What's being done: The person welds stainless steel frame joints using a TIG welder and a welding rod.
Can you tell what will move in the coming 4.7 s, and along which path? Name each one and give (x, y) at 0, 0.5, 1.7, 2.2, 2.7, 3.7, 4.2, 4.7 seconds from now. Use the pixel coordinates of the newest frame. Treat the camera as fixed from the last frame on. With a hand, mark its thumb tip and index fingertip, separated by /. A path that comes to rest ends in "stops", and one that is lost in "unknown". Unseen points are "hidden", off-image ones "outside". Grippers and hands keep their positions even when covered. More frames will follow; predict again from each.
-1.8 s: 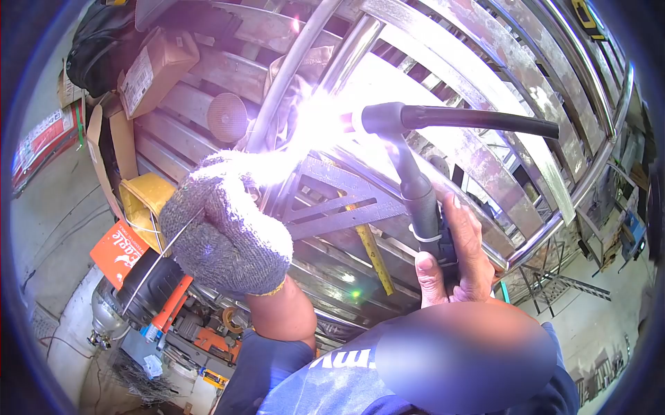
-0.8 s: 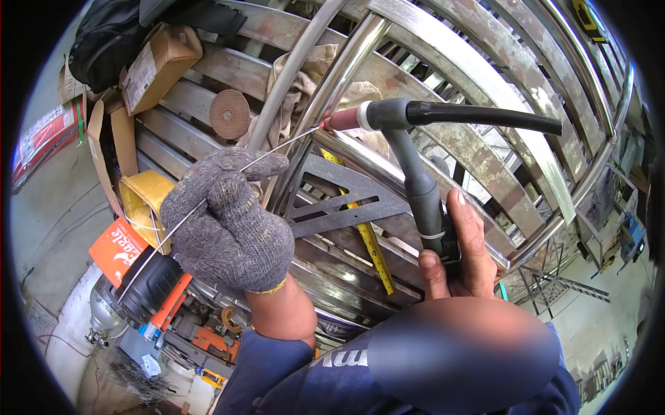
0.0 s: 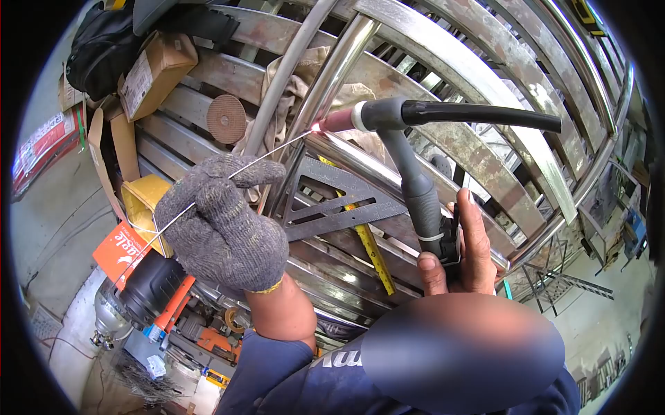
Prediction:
thin metal welding rod: (206, 195) (204, 161) (195, 164) (192, 167) stops
left hand: (210, 178)/(209, 167) (197, 148)/(205, 148) (198, 151)/(199, 140) (194, 155)/(206, 145) (200, 155)/(202, 146) (199, 150)/(210, 150) (203, 155)/(202, 146) (201, 157)/(201, 145)
right hand: (421, 255)/(459, 198) (419, 256)/(457, 199) (427, 253)/(463, 192) (422, 253)/(451, 193) (442, 252)/(480, 184) (436, 258)/(459, 186) (434, 253)/(468, 183) (433, 252)/(476, 184)

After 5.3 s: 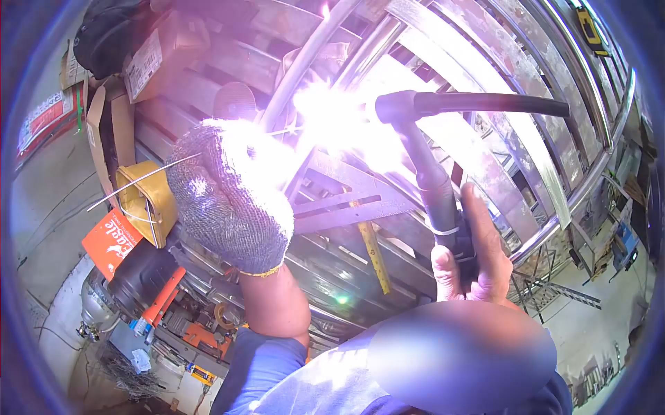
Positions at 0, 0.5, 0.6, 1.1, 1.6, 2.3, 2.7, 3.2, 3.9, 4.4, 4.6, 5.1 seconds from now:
left hand: (206, 135)/(230, 139) (223, 137)/(221, 125) (220, 140)/(217, 127) (221, 134)/(222, 129) (226, 136)/(227, 131) (231, 139)/(222, 129) (230, 140)/(225, 128) (231, 137)/(228, 132) (226, 135)/(225, 132) stops
right hand: (438, 251)/(469, 187) (436, 250)/(470, 186) (433, 252)/(466, 187) (438, 251)/(471, 188) (434, 251)/(473, 192) (438, 251)/(477, 193) (438, 250)/(472, 194) (433, 252)/(470, 198) (430, 251)/(466, 196) (432, 253)/(474, 197) (430, 251)/(467, 199) (429, 253)/(473, 203)

